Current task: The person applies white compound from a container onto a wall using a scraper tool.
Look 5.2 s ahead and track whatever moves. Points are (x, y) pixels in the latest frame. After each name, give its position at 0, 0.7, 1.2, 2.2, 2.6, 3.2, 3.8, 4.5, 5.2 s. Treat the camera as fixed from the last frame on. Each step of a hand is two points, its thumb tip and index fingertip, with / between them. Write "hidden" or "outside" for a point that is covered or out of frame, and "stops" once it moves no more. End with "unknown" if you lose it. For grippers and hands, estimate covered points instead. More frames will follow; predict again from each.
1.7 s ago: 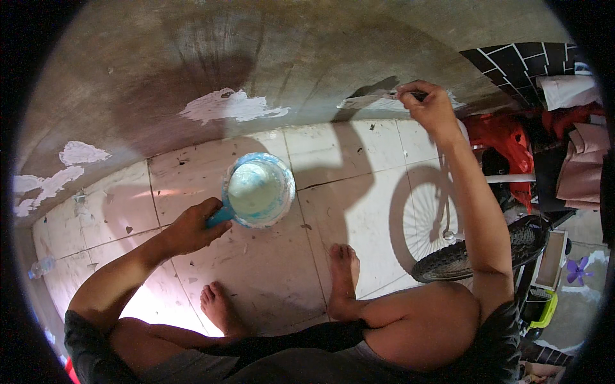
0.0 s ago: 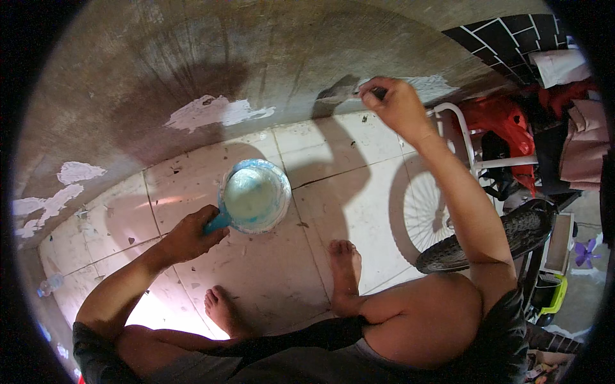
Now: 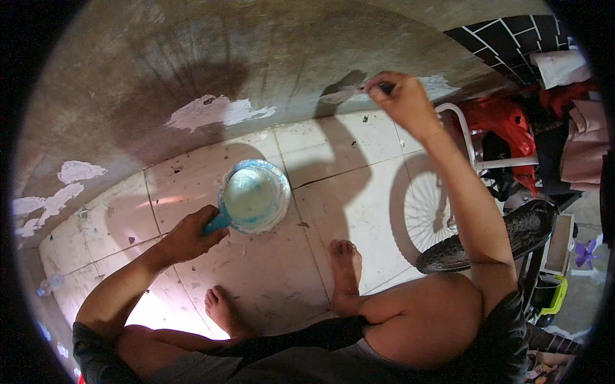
blue plastic dipper of white compound: (254, 196) (250, 197) (250, 198) (250, 199) (244, 200) (245, 204) (255, 207) stops
metal scraper with dark handle: (363, 90) (383, 83) (383, 85) (350, 105) (387, 85) (368, 96) (346, 147) (265, 205) (267, 206)
right hand: (369, 91)/(370, 86) (389, 85)/(390, 82) (390, 85)/(391, 81) (357, 107)/(358, 103) (387, 87)/(390, 83) (374, 98)/(376, 94) (364, 147)/(357, 140) (282, 218)/(273, 206) (283, 210)/(275, 202)

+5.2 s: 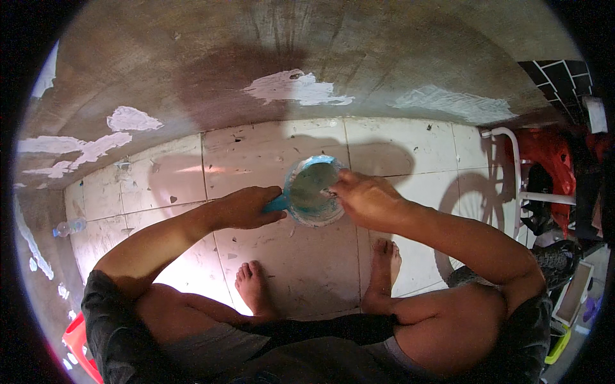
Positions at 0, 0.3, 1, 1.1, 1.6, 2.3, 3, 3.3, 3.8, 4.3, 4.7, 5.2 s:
blue plastic dipper of white compound: (315, 190) (316, 186) (308, 186) stops
metal scraper with dark handle: (330, 192) (349, 184) (430, 125) (435, 119) (445, 101) (427, 105) (422, 102) (460, 89) (446, 81) (441, 84) (430, 102) (432, 100)
left hand: (284, 216)/(277, 202) (283, 211)/(275, 198) (274, 213)/(264, 199) (275, 213)/(265, 198) (272, 212)/(264, 198) (274, 209)/(266, 196) (273, 210)/(265, 199) (271, 209)/(262, 198) (271, 210)/(263, 198) (271, 212)/(263, 200) (275, 210)/(267, 198) (273, 210)/(269, 196)
right hand: (344, 199)/(338, 189) (368, 190)/(360, 180) (446, 133)/(444, 129) (444, 125)/(442, 121) (456, 104)/(456, 101) (439, 107)/(440, 104) (429, 104)/(431, 99) (468, 90)/(467, 86) (459, 78)/(458, 78) (449, 84)/(449, 80) (437, 102)/(439, 99) (443, 103)/(443, 100)

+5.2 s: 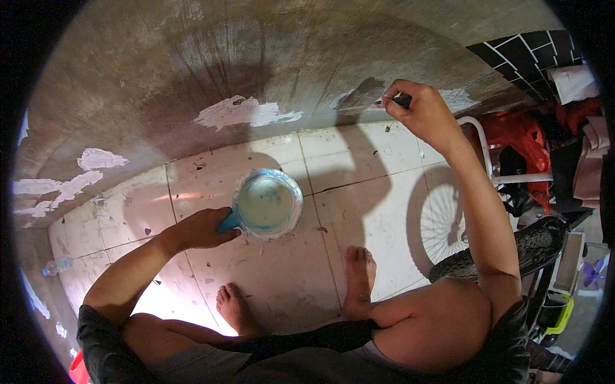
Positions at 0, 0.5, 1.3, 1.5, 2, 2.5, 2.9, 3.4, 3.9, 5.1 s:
blue plastic dipper of white compound: (266, 204) (267, 204) (266, 204) (265, 204) (266, 205) (265, 205) (266, 205) (273, 206) (289, 192) (292, 183)
metal scraper with dark handle: (379, 103) (371, 103) (360, 98) (387, 86) (382, 87) (344, 103) (338, 119) (358, 139) (306, 192) (338, 177)
left hand: (238, 233)/(233, 220) (237, 233)/(231, 221) (236, 234)/(231, 221) (235, 234)/(226, 224) (235, 234)/(228, 224) (237, 233)/(228, 224) (236, 232)/(230, 223) (245, 238)/(234, 233) (257, 227)/(246, 218) (262, 218)/(251, 212)
right hand: (390, 104)/(390, 100) (379, 101)/(384, 97) (368, 99)/(374, 96) (402, 80)/(405, 82) (391, 83)/(391, 77) (350, 104)/(355, 99) (348, 114)/(350, 111) (380, 140)/(376, 135) (333, 204)/(326, 191) (358, 186)/(356, 176)

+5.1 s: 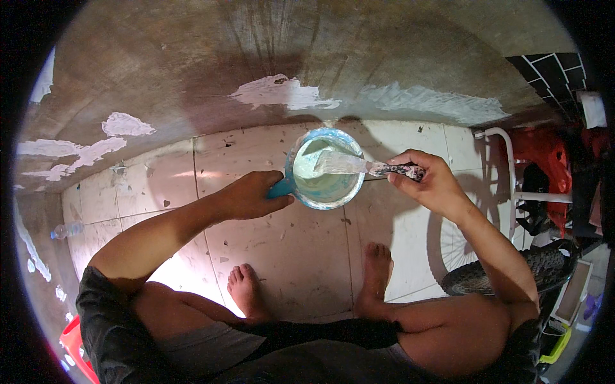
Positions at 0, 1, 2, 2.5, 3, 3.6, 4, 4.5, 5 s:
blue plastic dipper of white compound: (325, 169) (306, 183) stops
metal scraper with dark handle: (373, 168) (416, 101) (427, 98) (461, 85) (448, 82) (418, 80) (390, 94) (382, 96) (401, 101)
left hand: (290, 201)/(279, 194) (274, 211)/(262, 204) (269, 210)/(261, 201) (268, 212)/(259, 204) (269, 211)/(264, 198) (269, 211)/(261, 202) stops
right hand: (391, 179)/(390, 169) (429, 102)/(431, 103) (442, 96)/(444, 94) (476, 87)/(473, 82) (459, 83)/(457, 79) (435, 78)/(436, 81) (399, 92)/(405, 92) (391, 96)/(398, 96) (409, 97)/(415, 96)

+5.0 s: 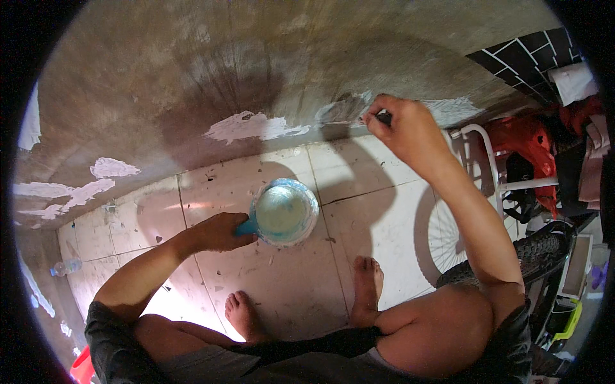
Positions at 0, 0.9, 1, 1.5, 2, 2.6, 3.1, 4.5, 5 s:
metal scraper with dark handle: (360, 121) (404, 90) (404, 95) (405, 94) (401, 99) (401, 100) (378, 125) (366, 124) (413, 89)
right hand: (367, 116)/(375, 113) (415, 88)/(418, 83) (418, 91)/(421, 87) (416, 91)/(419, 89) (408, 95)/(415, 93) (409, 96)/(416, 93) (386, 123)/(389, 120) (374, 123)/(378, 118) (429, 90)/(432, 97)

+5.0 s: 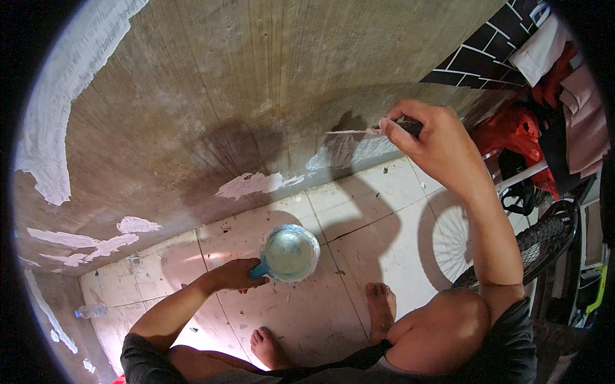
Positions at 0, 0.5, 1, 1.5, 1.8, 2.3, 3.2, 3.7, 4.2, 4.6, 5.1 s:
metal scraper with dark handle: (375, 131) (362, 146) (367, 163) (396, 122) (367, 158) (392, 138) (385, 144) (395, 136) (398, 124) (388, 135) (383, 139)
right hand: (387, 128)/(394, 132) (367, 144)/(373, 140) (372, 159)/(377, 156) (408, 117)/(409, 115) (373, 154)/(375, 149) (401, 135)/(403, 130) (391, 141)/(395, 137) (404, 132)/(406, 128) (409, 120)/(412, 116) (397, 132)/(401, 127) (400, 137)/(405, 133)

